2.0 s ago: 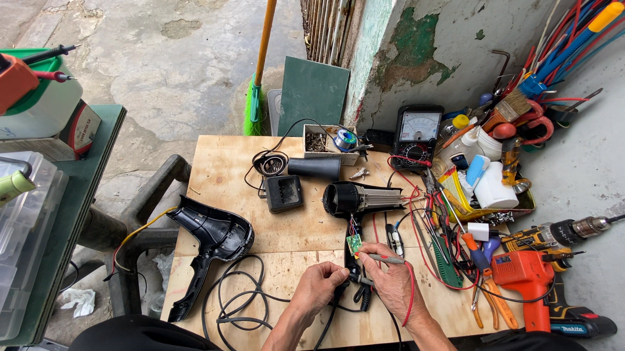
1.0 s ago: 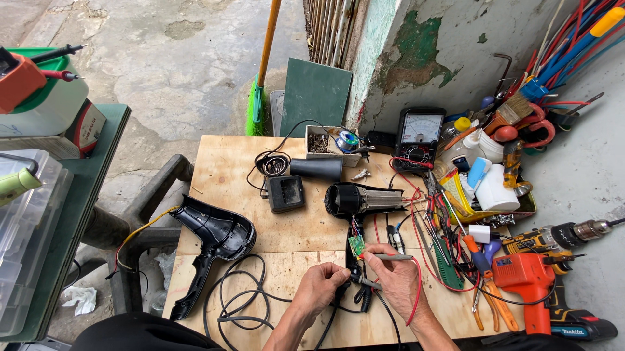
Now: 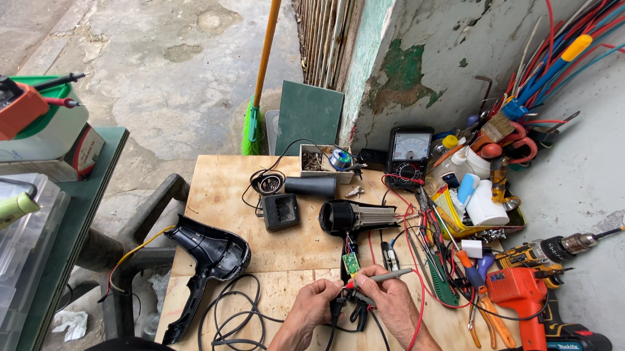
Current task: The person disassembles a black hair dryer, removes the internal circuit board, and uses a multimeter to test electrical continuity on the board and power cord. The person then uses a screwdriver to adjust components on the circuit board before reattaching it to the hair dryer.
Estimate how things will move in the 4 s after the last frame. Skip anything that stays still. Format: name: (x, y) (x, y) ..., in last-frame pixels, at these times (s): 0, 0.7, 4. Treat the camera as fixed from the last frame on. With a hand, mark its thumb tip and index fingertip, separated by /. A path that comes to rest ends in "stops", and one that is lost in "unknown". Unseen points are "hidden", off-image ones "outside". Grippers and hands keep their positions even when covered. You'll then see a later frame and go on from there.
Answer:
red-tipped multimeter probe: (381, 278) (383, 275) (351, 246)
black-tipped multimeter probe: (363, 298) (365, 300) (369, 275)
black power cord with plug: (237, 318) (238, 314) (251, 277)
left hand: (342, 281)/(339, 294) (341, 278)/(343, 286) (335, 275)/(335, 276)
right hand: (359, 276)/(354, 283) (362, 273)/(358, 275) (415, 193)/(405, 209)

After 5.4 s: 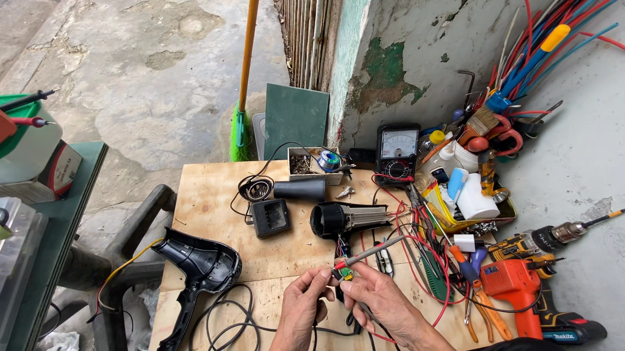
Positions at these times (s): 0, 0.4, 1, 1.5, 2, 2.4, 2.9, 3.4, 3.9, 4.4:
red-tipped multimeter probe: (369, 253) (368, 255) (387, 261) (394, 253) (325, 312) (318, 290) (311, 262) (311, 262) (307, 254) (374, 253)
black-tipped multimeter probe: (362, 305) (363, 307) (342, 287) (351, 284) (346, 268) (354, 252) (337, 256) (381, 260) (387, 242) (383, 256)
left hand: (328, 270)/(334, 275) (328, 268)/(333, 274) (314, 266)/(316, 272) (318, 265)/(320, 272) (312, 261)/(315, 263) (316, 247)/(319, 248) (311, 247)/(317, 249) (300, 260)/(300, 250) (309, 270)/(303, 275) (351, 282)/(339, 269)
right hand: (343, 284)/(333, 263) (341, 286)/(332, 263) (370, 271)/(368, 279) (385, 246)/(363, 257) (342, 342)/(346, 342) (316, 283)/(314, 276) (344, 256)/(333, 295) (384, 246)/(375, 241) (397, 235)/(381, 253) (364, 254)/(357, 254)

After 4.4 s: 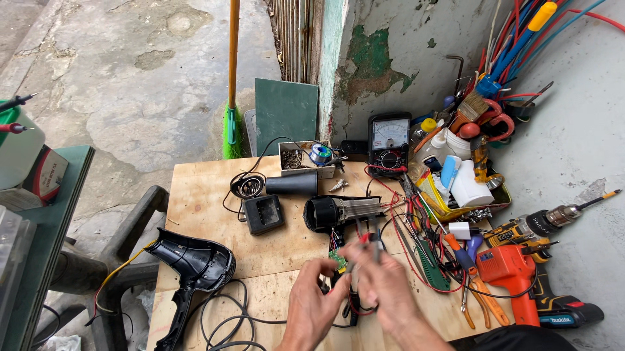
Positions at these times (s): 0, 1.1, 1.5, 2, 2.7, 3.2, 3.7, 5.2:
red-tipped multimeter probe: (365, 246) (343, 279) (350, 278) (350, 282) (351, 298) (348, 326) (345, 317) (354, 325)
black-tipped multimeter probe: (375, 248) (354, 267) (361, 262) (359, 269) (430, 266) (389, 254) (379, 260) (374, 258)
left hand: (345, 275)/(333, 263) (308, 253)/(322, 254) (317, 254)/(322, 252) (317, 256)/(328, 258) (322, 270)/(326, 279) (328, 297)/(329, 307) (322, 291)/(327, 302) (330, 297)/(334, 307)
right hand: (356, 247)/(349, 247) (344, 280)/(339, 276) (350, 275)/(343, 273) (347, 281)/(340, 279) (443, 237)/(432, 242) (401, 241)/(397, 244) (361, 264)/(360, 262) (354, 259)/(355, 257)

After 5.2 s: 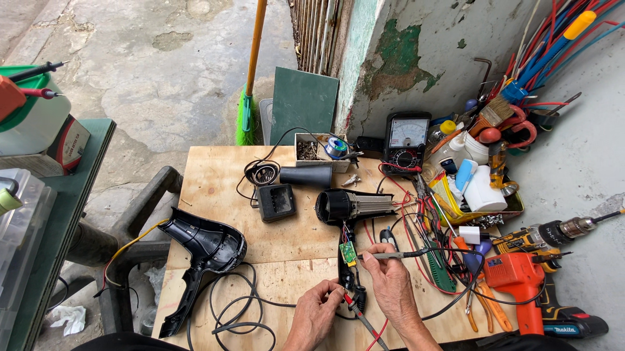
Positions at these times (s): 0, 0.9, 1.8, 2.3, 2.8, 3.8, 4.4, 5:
red-tipped multimeter probe: (363, 320) (361, 316) (361, 315) (366, 313) (359, 303) (365, 313) stops
black-tipped multimeter probe: (387, 255) (386, 254) (386, 254) (385, 262) (378, 267) (387, 259) stops
right hand: (366, 255)/(367, 253) (366, 255)/(367, 254) (366, 254)/(366, 253) (363, 263)/(362, 264) (354, 271)/(350, 273) (367, 256)/(367, 256) stops

